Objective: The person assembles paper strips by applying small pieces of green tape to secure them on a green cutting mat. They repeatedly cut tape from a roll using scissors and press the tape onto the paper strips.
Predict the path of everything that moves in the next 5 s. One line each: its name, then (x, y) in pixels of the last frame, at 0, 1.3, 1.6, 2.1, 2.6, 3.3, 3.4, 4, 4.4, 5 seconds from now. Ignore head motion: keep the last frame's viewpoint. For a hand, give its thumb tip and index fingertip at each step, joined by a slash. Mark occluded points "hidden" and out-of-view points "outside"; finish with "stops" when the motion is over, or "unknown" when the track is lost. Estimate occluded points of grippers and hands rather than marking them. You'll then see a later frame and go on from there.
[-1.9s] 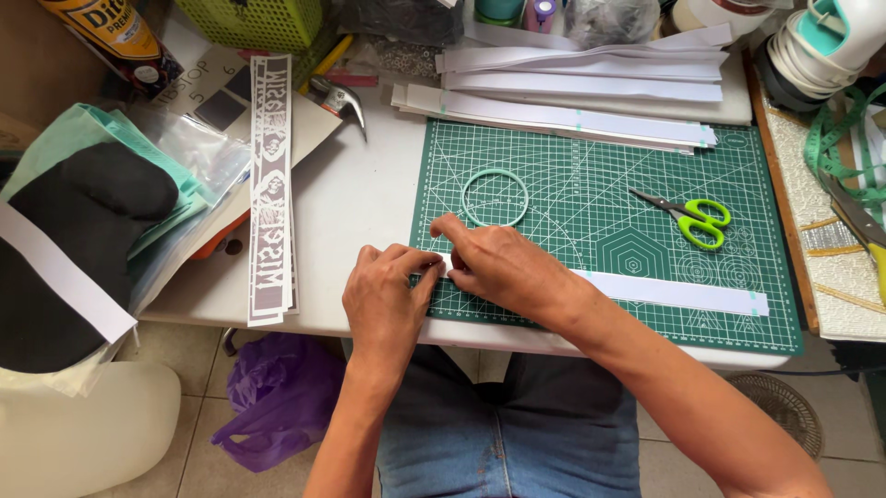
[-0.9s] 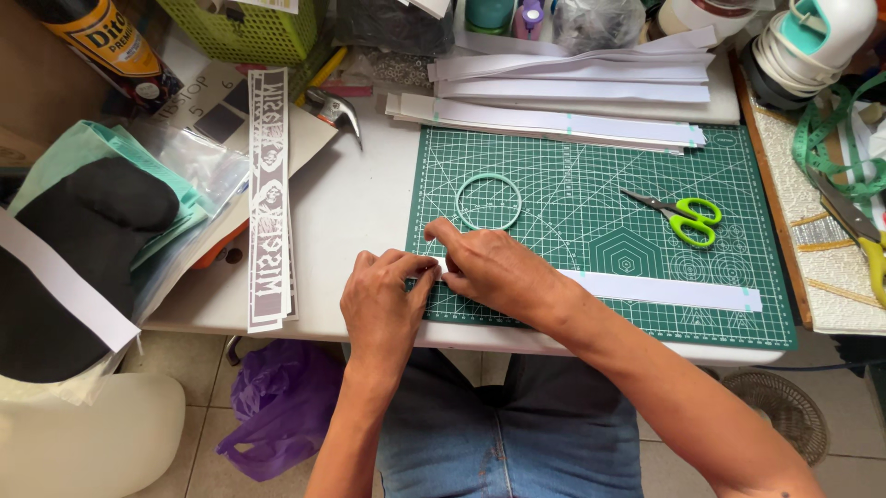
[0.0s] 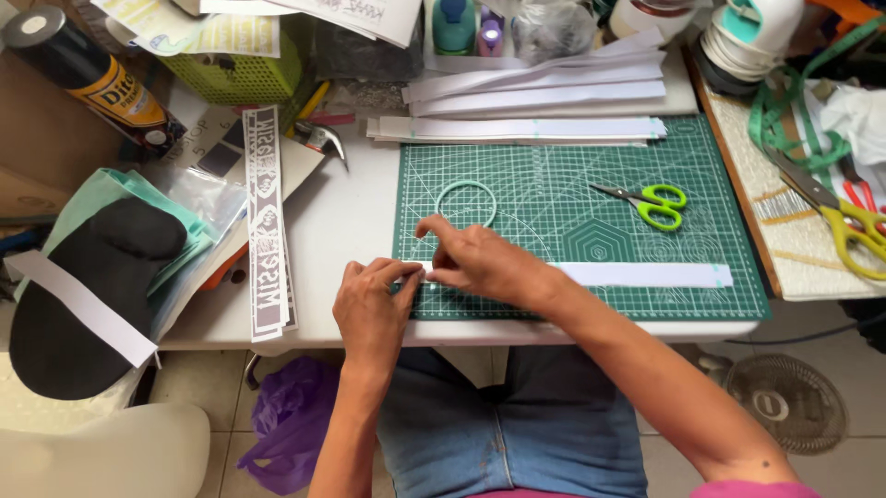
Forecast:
long white paper strip with green tape tabs: (570, 274) (580, 269) (580, 269) (580, 269) (580, 269) (580, 269) (580, 269) (592, 269) (591, 269) (623, 268)
left hand: (420, 274)/(417, 268) (468, 321)/(438, 257) (469, 321)/(442, 250) (382, 273)/(368, 239) (416, 272)/(403, 255) (419, 293)/(409, 271) (420, 294)/(409, 270) (433, 260)/(413, 258) (436, 259)/(413, 245) (474, 214)/(454, 189)
right hand: (432, 272)/(421, 234) (541, 417)/(552, 406) (536, 415)/(550, 401) (542, 427)/(554, 414) (553, 423)/(563, 411) (555, 424)/(564, 413) (554, 423)/(564, 412) (555, 421)/(565, 410) (557, 424)/(566, 413) (556, 430)/(568, 421)

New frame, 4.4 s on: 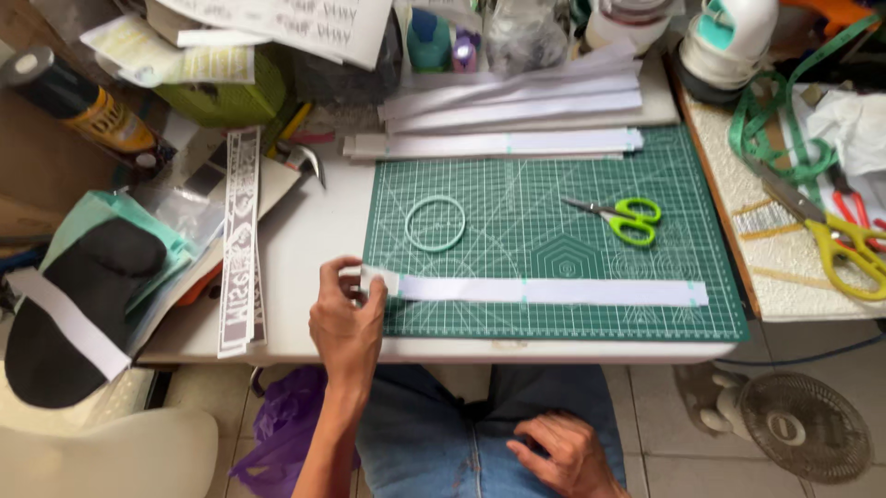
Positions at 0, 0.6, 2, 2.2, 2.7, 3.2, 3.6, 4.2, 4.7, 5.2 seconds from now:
long white paper strip with green tape tabs: (534, 290) (542, 293) (526, 214) (533, 200) (520, 295) (506, 305) (520, 307) (502, 307) stops
left hand: (379, 280)/(358, 266) (392, 239)/(372, 215) (373, 152)/(347, 95) (361, 168)/(355, 127) (363, 284)/(364, 278) (334, 297)/(341, 291) (327, 306)/(338, 292) (511, 355)/(534, 326) (673, 378)/(661, 314) (685, 393)/(663, 317)
right hand: (513, 447)/(524, 436) (509, 454)/(524, 445) (666, 278)/(656, 267) (680, 242)/(674, 226) (635, 298)/(626, 289) (598, 333)/(592, 313) (671, 316)/(672, 294) (711, 315)/(705, 292) (699, 314)/(685, 289) (692, 315)/(681, 293)

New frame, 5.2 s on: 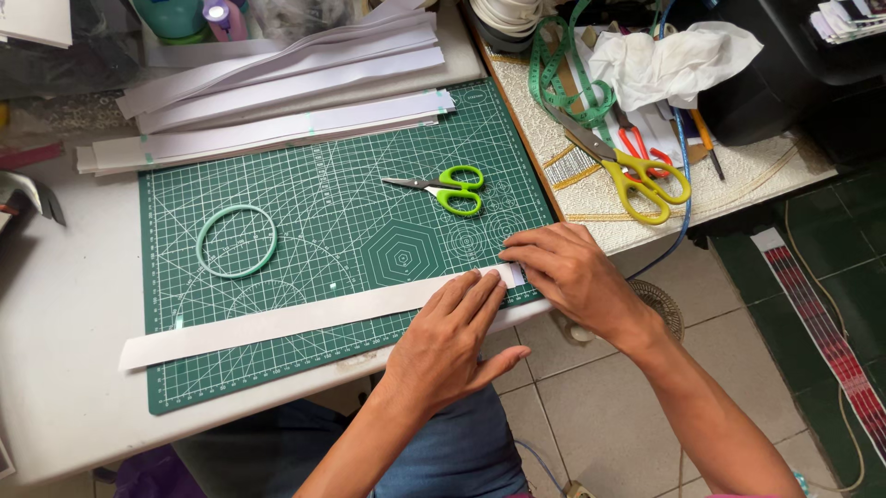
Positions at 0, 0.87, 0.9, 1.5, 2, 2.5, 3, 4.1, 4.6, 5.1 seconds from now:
right hand: (521, 273)/(508, 254) (519, 266)/(508, 253) (519, 267)/(508, 254) (539, 309)/(510, 280) (537, 317)/(523, 297) (517, 312)/(518, 294) (512, 290)/(515, 278) (532, 291)/(509, 266) (530, 295)/(501, 263) (535, 289)/(509, 267)

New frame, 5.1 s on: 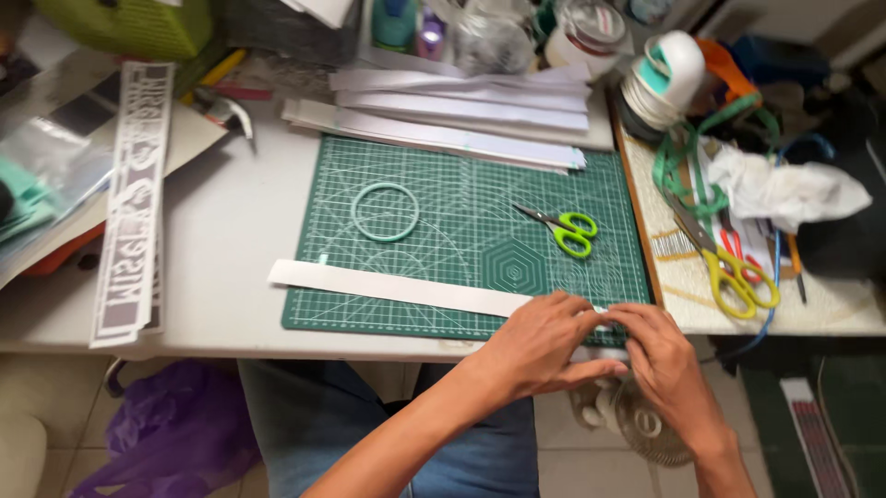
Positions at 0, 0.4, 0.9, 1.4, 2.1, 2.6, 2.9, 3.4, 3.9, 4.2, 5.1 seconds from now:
long white paper strip with green tape tabs: (446, 295) (434, 293) (424, 291) (425, 290) (422, 289) (426, 291) (429, 292) (432, 294) (427, 293) (423, 292) (418, 291)
left hand: (616, 372)/(599, 321) (453, 341)/(433, 288) (451, 376)/(428, 292) (451, 374)/(428, 291) (451, 376)/(416, 300) (451, 376)/(420, 296) (451, 376)/(423, 295) (452, 377)/(424, 305) (450, 376)/(424, 303) (444, 372)/(422, 302) (442, 371)/(421, 303)
right hand: (629, 339)/(612, 312) (564, 308)/(554, 286) (453, 290)/(442, 272) (452, 287)/(444, 277) (455, 292)/(434, 267) (478, 303)/(449, 278) (470, 319)/(443, 293) (474, 322)/(443, 292) (464, 339)/(447, 315) (441, 329)/(448, 314) (437, 303)/(441, 303)

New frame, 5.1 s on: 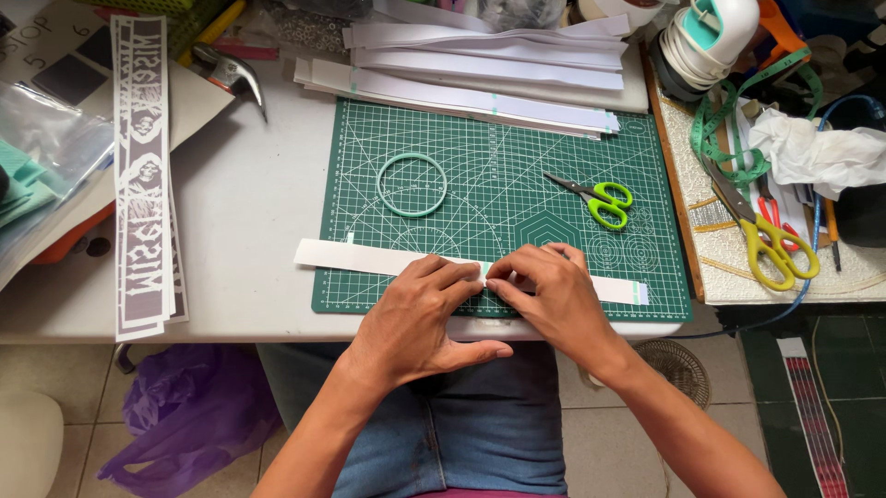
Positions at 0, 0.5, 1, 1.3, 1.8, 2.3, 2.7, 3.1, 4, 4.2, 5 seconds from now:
left hand: (506, 355)/(476, 284) (506, 354)/(476, 283) (506, 361)/(475, 281) (510, 369)/(483, 281) (501, 348)/(484, 275) (378, 319)/(338, 256) (377, 325)/(334, 256) (376, 325)/(330, 258) (380, 325)/(334, 259) (377, 328)/(331, 263) (380, 325)/(329, 245)
right hand: (491, 283)/(493, 283) (488, 280)/(491, 278) (490, 269)/(491, 262) (508, 298)/(494, 279) (511, 295)/(495, 275) (473, 258)/(465, 233) (359, 245)/(349, 230) (353, 247)/(338, 231) (353, 247)/(316, 215) (357, 252)/(304, 219) (370, 259)/(344, 241)

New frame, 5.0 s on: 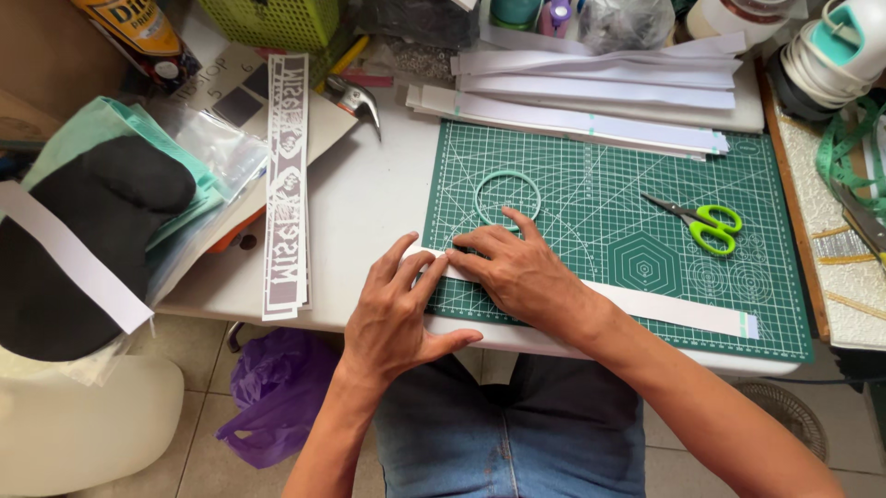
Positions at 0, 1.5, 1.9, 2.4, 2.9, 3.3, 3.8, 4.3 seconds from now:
long white paper strip with green tape tabs: (580, 292) (553, 292) stops
left hand: (481, 337)/(437, 257) (459, 341)/(421, 263) (457, 343)/(419, 267) (458, 341)/(421, 265) (459, 339)/(418, 263) (457, 340)/(416, 264) (461, 342)/(417, 264) (459, 347)/(419, 272)
right hand: (473, 273)/(451, 254) (440, 279)/(443, 271) (454, 299)/(438, 286) (430, 289)/(439, 279) (433, 271)/(440, 263) stops

